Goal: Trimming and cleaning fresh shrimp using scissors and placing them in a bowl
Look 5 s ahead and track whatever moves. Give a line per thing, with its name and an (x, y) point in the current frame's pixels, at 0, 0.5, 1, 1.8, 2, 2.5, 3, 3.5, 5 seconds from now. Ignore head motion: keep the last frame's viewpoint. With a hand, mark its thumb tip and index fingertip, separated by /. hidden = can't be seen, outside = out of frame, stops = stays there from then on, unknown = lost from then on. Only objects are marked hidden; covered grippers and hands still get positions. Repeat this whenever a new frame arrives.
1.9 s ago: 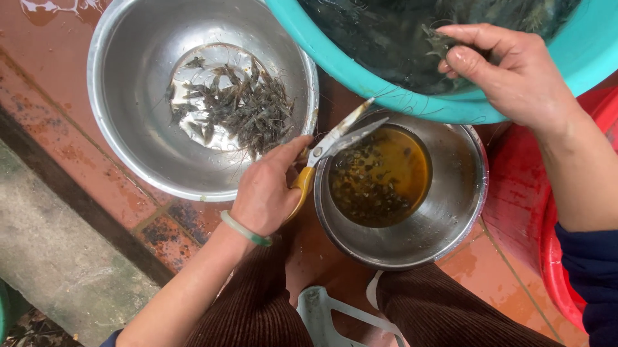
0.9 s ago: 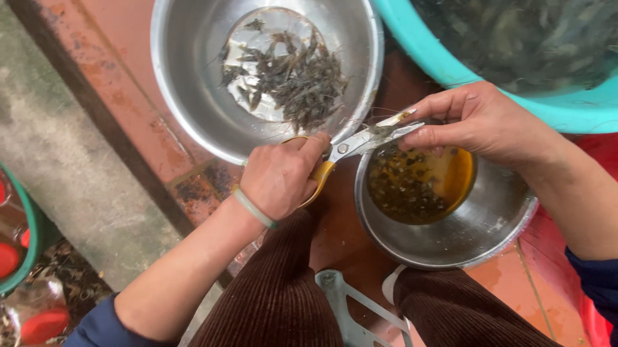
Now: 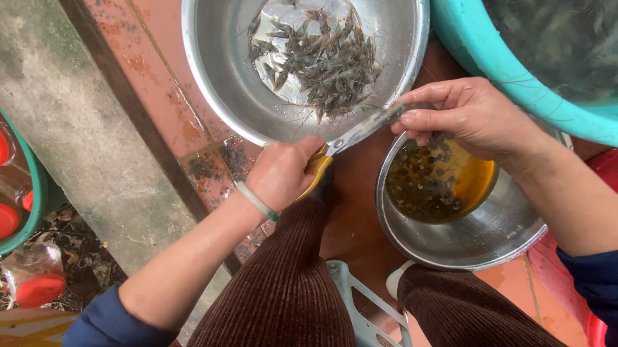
yellow-handled scissors: (339, 144) (375, 132) (422, 166) (404, 179) (404, 179) (447, 139) (430, 137) (394, 150) (396, 140)
grey raw shrimp: (408, 111) (436, 109) (482, 148) hidden hidden hidden hidden hidden hidden
grey raw shrimp: hidden hidden hidden hidden hidden (590, 127) (517, 129) (487, 130) (461, 126)
left hand: (311, 168)/(311, 161) (344, 156)/(352, 117) (401, 190)/(409, 171) (363, 187)/(391, 160) (368, 186)/(393, 160) (414, 162)/(451, 122) (396, 154)/(423, 118) (360, 164)/(378, 141) (365, 174)/(370, 130)
right hand: (404, 123)/(391, 109) (442, 122)/(435, 106) (479, 164)/(489, 142) outside/(598, 29) (600, 59)/(612, 50) (550, 158)/(557, 145) (520, 142)/(517, 123) (481, 144)/(470, 129) (465, 137)/(462, 118)

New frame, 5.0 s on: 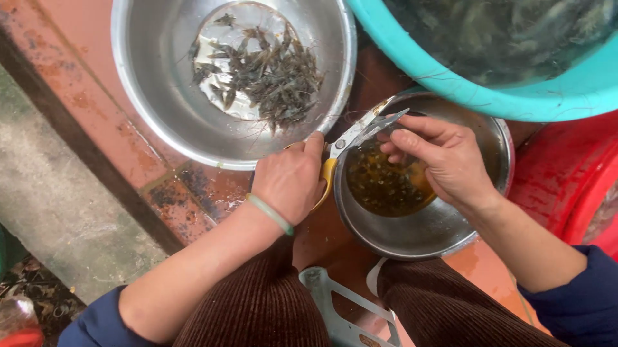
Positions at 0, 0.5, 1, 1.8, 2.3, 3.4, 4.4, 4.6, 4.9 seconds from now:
yellow-handled scissors: (340, 145) (386, 165) (368, 182) (344, 126) (347, 129) (287, 155) (354, 155) (373, 159) (379, 172)
grey raw shrimp: (392, 125) (438, 146) hidden hidden hidden hidden hidden hidden hidden
grey raw shrimp: hidden hidden hidden (502, 20) (417, 96) (340, 105) (414, 146) (432, 152) (425, 173)
left hand: (315, 182)/(314, 139) (368, 191)/(371, 167) (327, 190)/(356, 162) (328, 158)/(344, 126) (325, 160)/(337, 123) (270, 182)/(273, 180) (325, 185)/(335, 148) (342, 183)/(353, 156) (349, 193)/(357, 162)
right hand: (397, 135)/(393, 118) (440, 160)/(445, 139) outside (457, 62)/outside (419, 103)/(417, 89) (329, 121)/(326, 114) (421, 148)/(408, 144) (445, 155)/(433, 149) (420, 180)/(415, 169)

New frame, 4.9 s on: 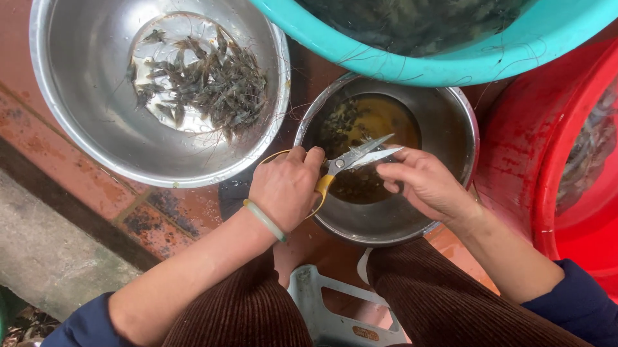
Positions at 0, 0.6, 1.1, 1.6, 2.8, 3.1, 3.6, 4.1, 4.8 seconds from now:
yellow-handled scissors: (338, 164) (342, 154) (341, 152) (344, 158) (323, 171) (319, 171) (306, 152) (300, 129) (277, 151)
grey raw shrimp: (384, 156) (388, 144) (393, 136) (397, 140) (580, 148) hidden hidden hidden hidden
grey raw shrimp: hidden hidden hidden hidden hidden hidden outside (364, 94) (328, 120)
left hand: (312, 190)/(314, 157) (311, 169)/(314, 143) (311, 166)/(313, 138) (310, 175)/(316, 148) (293, 178)/(310, 153) (282, 182)/(299, 159) (282, 179)/(287, 142) (285, 151)/(296, 122) (249, 180)/(254, 148)
right hand: (380, 165)/(374, 154) (379, 149)/(377, 148) (390, 146)/(392, 134) (396, 145)/(392, 142) (547, 151)/(543, 143) (576, 46)/(585, 24) outside (372, 112)/(369, 143) (332, 133)/(325, 125)

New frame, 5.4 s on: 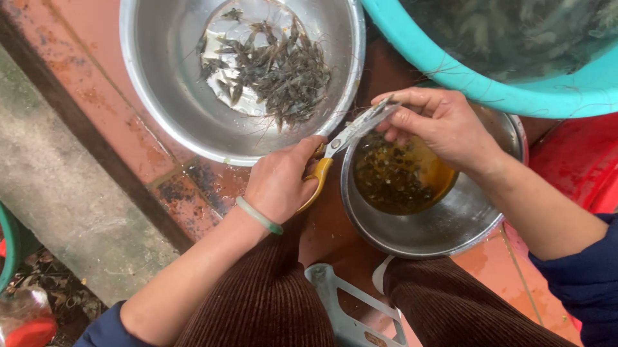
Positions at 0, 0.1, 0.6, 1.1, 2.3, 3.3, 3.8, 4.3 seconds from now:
yellow-handled scissors: (335, 145) (342, 140) (372, 153) (372, 161) (369, 176) (371, 123) (349, 130) (331, 142)
grey raw shrimp: (391, 110) (399, 110) (420, 139) (425, 147) hidden hidden hidden hidden
grey raw shrimp: hidden hidden hidden hidden hidden (434, 101) (408, 105) (393, 117)
left hand: (313, 174)/(321, 142) (320, 170)/(328, 137) (341, 185)/(350, 137) (344, 187)/(352, 153) (336, 176)/(359, 153) (337, 155)/(364, 102) (308, 168)/(332, 107) (294, 177)/(315, 124)
right hand: (389, 115)/(379, 97) (410, 120)/(402, 101) (430, 153)/(425, 135) (433, 160)/(427, 141) (497, 53)/(472, 24) (443, 114)/(436, 97) (414, 120)/(410, 98) (396, 130)/(391, 112)

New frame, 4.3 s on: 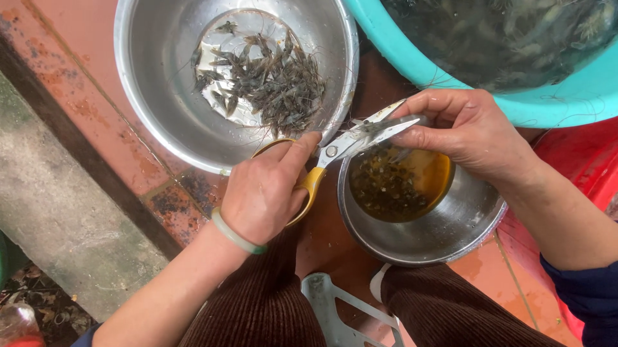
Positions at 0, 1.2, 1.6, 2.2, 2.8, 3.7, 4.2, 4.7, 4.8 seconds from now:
yellow-handled scissors: (330, 151) (359, 155) (382, 169) (369, 189) (365, 163) (349, 150) (297, 159) (350, 146) (357, 152)
grey raw shrimp: (391, 126) (414, 138) (437, 140) hidden hidden hidden hidden hidden hidden
grey raw shrimp: hidden hidden hidden hidden (538, 35) (411, 129) (353, 114) (402, 128) (409, 128)
left hand: (294, 187)/(314, 134) (329, 185)/(336, 137) (362, 194)/(371, 165) (331, 191)/(355, 170) (327, 185)/(353, 147) (311, 176)/(330, 136) (287, 187)/(293, 185) (325, 176)/(328, 131) (324, 173)/(337, 134)
right hand: (395, 139)/(389, 121) (419, 144)/(425, 124) (440, 153)/(450, 134) outside (546, 49)/(538, 30) (422, 140)/(408, 137) (347, 124)/(338, 119) (410, 130)/(403, 114) (419, 135)/(412, 120)

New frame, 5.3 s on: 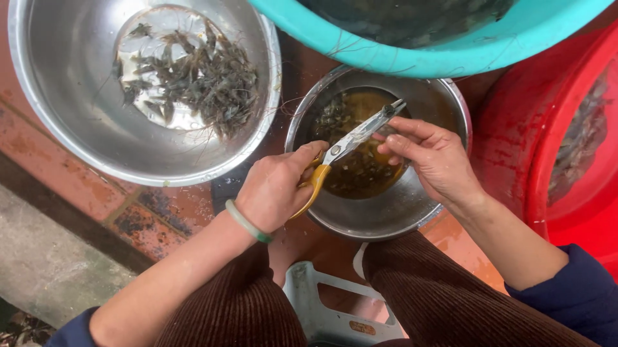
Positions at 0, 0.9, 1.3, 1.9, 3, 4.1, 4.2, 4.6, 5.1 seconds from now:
yellow-handled scissors: (335, 150) (305, 157) (290, 114) (274, 125) (219, 153) (332, 160) (335, 172) (313, 170) (306, 160)
grey raw shrimp: hidden outside (385, 29) (332, 81) (271, 94) (404, 126) (458, 132) hidden hidden
left hand: (310, 179)/(323, 144) (273, 185)/(286, 143) (267, 152)/(282, 101) (250, 169)/(258, 112) (221, 186)/(229, 171) (312, 189)/(324, 154) (308, 193)/(321, 157) (276, 181)/(296, 151) (272, 184)/(287, 145)
right hand: (391, 142)/(391, 120) outside (395, 63)/outside (344, 92)/(332, 76) (262, 107)/(259, 101) (403, 140)/(410, 115) (463, 147)/(473, 122) outside outside

